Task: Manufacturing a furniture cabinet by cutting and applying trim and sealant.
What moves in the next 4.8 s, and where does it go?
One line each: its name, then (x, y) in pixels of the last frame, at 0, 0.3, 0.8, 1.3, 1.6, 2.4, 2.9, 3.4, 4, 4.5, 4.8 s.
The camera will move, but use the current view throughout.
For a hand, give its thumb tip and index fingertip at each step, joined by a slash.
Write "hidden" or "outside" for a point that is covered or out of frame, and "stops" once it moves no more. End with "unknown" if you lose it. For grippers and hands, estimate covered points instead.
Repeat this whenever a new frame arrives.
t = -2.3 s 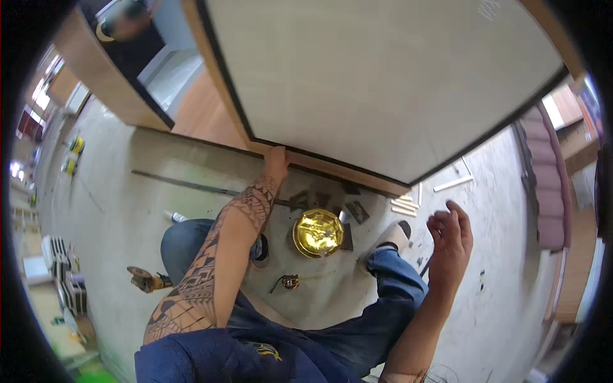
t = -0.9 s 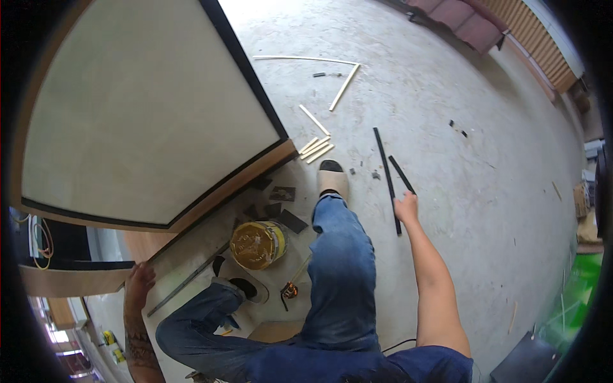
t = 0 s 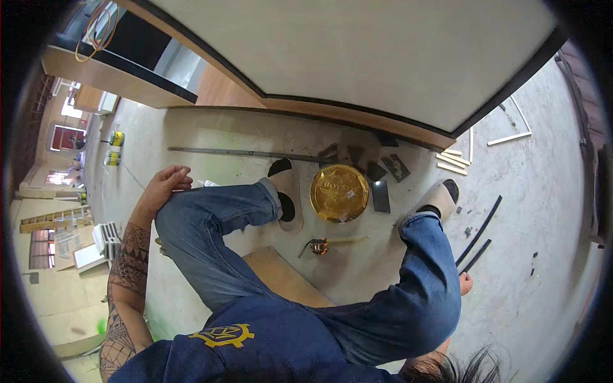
short black trim strip: (476, 257) (486, 237) (385, 199) (329, 185) (328, 187) (328, 187) (328, 187) (328, 187) (328, 187) (336, 181) (334, 181)
yellow tape measure: (319, 246) (319, 246) (319, 246) (319, 246) (319, 246) (334, 271) (341, 285) (360, 218) (355, 211) (363, 199) (363, 199)
yellow pencil: hidden hidden hidden hidden hidden hidden hidden (219, 213) (298, 141) (312, 147) (306, 140)
left hand: (184, 170)/(190, 172) (181, 166)/(189, 163) (183, 164)/(193, 151) (177, 173)/(187, 160) (168, 174)/(178, 164) (162, 158)/(176, 152) (245, 221)/(240, 220) (225, 213)/(225, 216) (293, 160)/(294, 145) (316, 162)/(315, 158) (310, 154)/(310, 154)
right hand: (467, 273)/(468, 275) (486, 263)/(486, 258) (455, 217)/(451, 210) (384, 207)/(383, 195) (350, 244)/(357, 250) (337, 262)/(343, 263) (351, 279)/(362, 271) (382, 225)/(389, 214) (356, 205)/(364, 192) (358, 199)/(365, 186) (366, 194)/(372, 188)

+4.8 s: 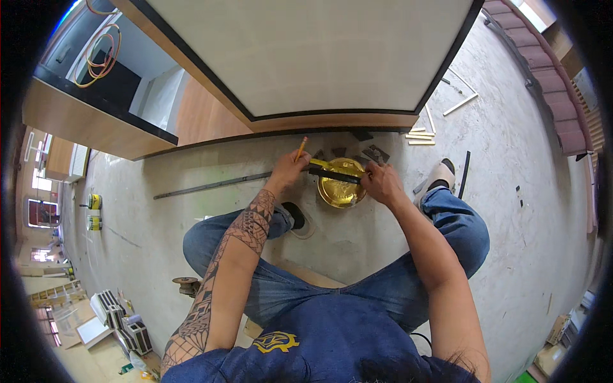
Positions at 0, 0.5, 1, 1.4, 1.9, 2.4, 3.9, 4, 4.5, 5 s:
short black trim strip: (334, 175) (339, 177) (341, 176) (344, 178) (338, 177) (340, 177) (347, 179) stops
yellow tape measure: (368, 175) (381, 183) (379, 181) stops
yellow pencil: (301, 148) (300, 155) (304, 154) (320, 158) (305, 155) (305, 156) (334, 175) stops
left hand: (309, 159)/(306, 160) (308, 164)/(303, 165) (312, 164)/(306, 162) (321, 167)/(319, 163) (308, 162)/(304, 163) (309, 165)/(306, 164) (348, 180)/(345, 175) stops
right hand: (365, 176)/(367, 171) (379, 181)/(381, 179) stops

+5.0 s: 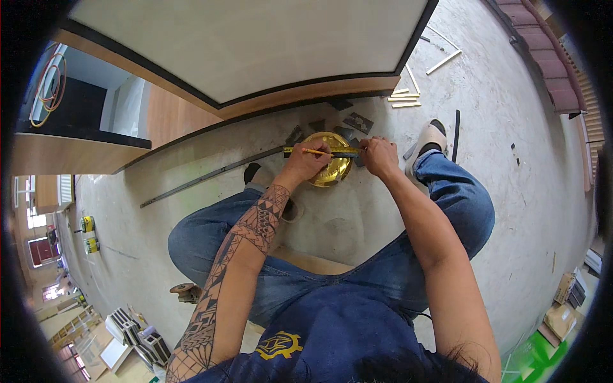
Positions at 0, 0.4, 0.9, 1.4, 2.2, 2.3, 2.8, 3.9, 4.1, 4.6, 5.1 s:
short black trim strip: (331, 156) (331, 155) (331, 155) (331, 155) (331, 154) (329, 154) (325, 154) (309, 162) (312, 162) (319, 167) (316, 168)
long black trim strip: (456, 140) (456, 140) (456, 140) (456, 140) (456, 140) (456, 140) (456, 140) (456, 140) (456, 140) (464, 153) (426, 130)
yellow tape measure: (365, 149) (366, 150) (365, 150) (365, 150) (364, 150) (362, 149) (402, 119) (443, 204) (441, 206) (456, 212) (498, 158)
yellow pencil: (316, 151) (318, 152) (316, 151) (317, 152) (308, 150) (301, 148) (287, 147) (287, 166) (286, 165) (281, 171) hidden
left hand: (330, 155)/(327, 153) (330, 156)/(327, 154) (330, 155)/(327, 152) (330, 156)/(327, 153) (327, 154)/(323, 153) (321, 150)/(319, 149) (297, 136)/(298, 133) (301, 159)/(286, 156) (304, 160)/(288, 157) (292, 160)/(276, 159) (279, 112)/(274, 111)
right hand: (363, 150)/(362, 149) (364, 150)/(362, 148) (362, 151)/(363, 149) (364, 150)/(363, 148) (363, 151)/(363, 150) (361, 149)/(361, 149) (401, 120)/(400, 115) (458, 242)/(459, 244) (452, 235)/(454, 236) (453, 219)/(459, 216) (493, 166)/(496, 157)

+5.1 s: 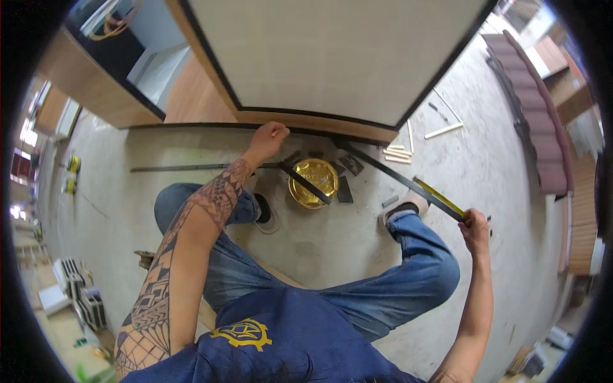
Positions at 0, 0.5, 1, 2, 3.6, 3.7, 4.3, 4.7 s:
long black trim strip: (406, 182) (345, 179) (338, 180) (330, 178) (324, 181) stops
yellow tape measure: (467, 219) (415, 198) (405, 196) (341, 174) (332, 178) stops
yellow pencil: hidden hidden hidden (270, 165) (260, 166) (262, 166) (262, 165) (255, 159)
left hand: (287, 131)/(282, 129) (285, 170)/(284, 169) (278, 163)/(278, 163) (278, 162)/(276, 158) (269, 160)/(269, 157) (270, 161)/(269, 158) (271, 160)/(270, 156) (261, 151)/(256, 148)
right hand: (461, 226)/(466, 218) (415, 207)/(415, 198) (404, 203)/(405, 195) (335, 173)/(339, 174) (326, 177)/(331, 177) stops

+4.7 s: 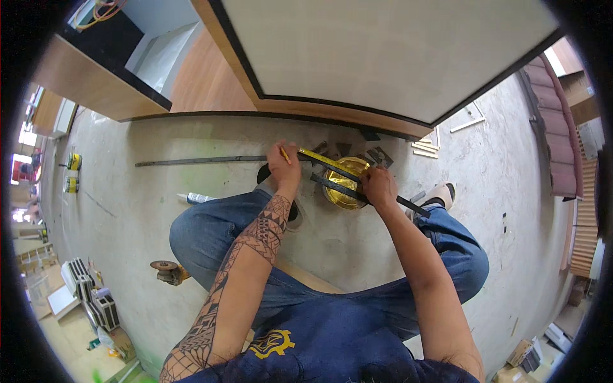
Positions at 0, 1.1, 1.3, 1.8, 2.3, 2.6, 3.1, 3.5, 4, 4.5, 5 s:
long black trim strip: (361, 181) (359, 182) (359, 182) (359, 181) (362, 183) (347, 178) (359, 181) stops
yellow tape measure: (367, 177) (364, 179) (364, 179) (365, 178) (369, 178) (355, 170) (366, 175) (369, 174) stops
yellow pencil: (284, 154) (322, 169) (321, 168) (320, 166) (323, 166) (303, 162) (319, 161) (321, 162) (321, 162) (323, 160) (315, 160)
left hand: (291, 145)/(285, 141) (334, 174)/(330, 169) (334, 173)/(330, 169) (335, 173)/(331, 169) (336, 169)/(333, 164) (323, 166)/(321, 163) (334, 167)/(331, 165) (335, 168)/(333, 164) (335, 169)/(332, 166) (335, 169)/(333, 165) (334, 162)/(334, 160)

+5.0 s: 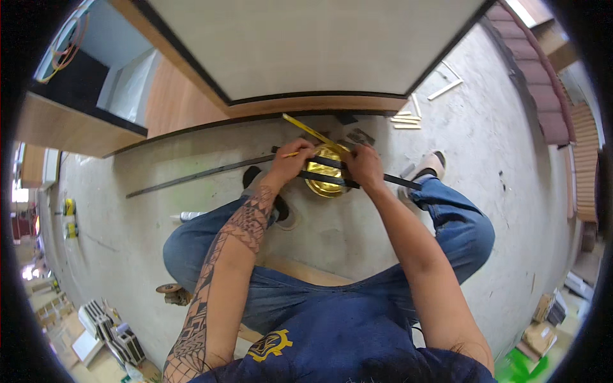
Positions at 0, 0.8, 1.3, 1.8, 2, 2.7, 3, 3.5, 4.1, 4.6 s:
long black trim strip: (345, 167) (348, 172) (362, 145) (314, 121) (330, 139) (330, 156) (340, 164) (346, 164) stops
yellow tape measure: (351, 154) (386, 188) (389, 152) (426, 138) (405, 132) (373, 166) (378, 161) (356, 157) stops
yellow pencil: (292, 154) (304, 160) (332, 144) (285, 125) (286, 136) hidden hidden hidden hidden hidden
left hand: (311, 152)/(312, 151) (314, 163)/(316, 152) (344, 142)/(346, 127) (324, 107)/(314, 106) (307, 119)/(306, 123) (274, 150)/(271, 157) (291, 157)/(286, 166) (299, 157)/(296, 165) stops
right hand: (346, 152)/(353, 153) (392, 178)/(385, 187) (392, 145)/(385, 150) (418, 136)/(420, 133) (401, 134)/(405, 136) (372, 168)/(377, 168) (370, 163)/(376, 161) (351, 157)/(356, 156) stops

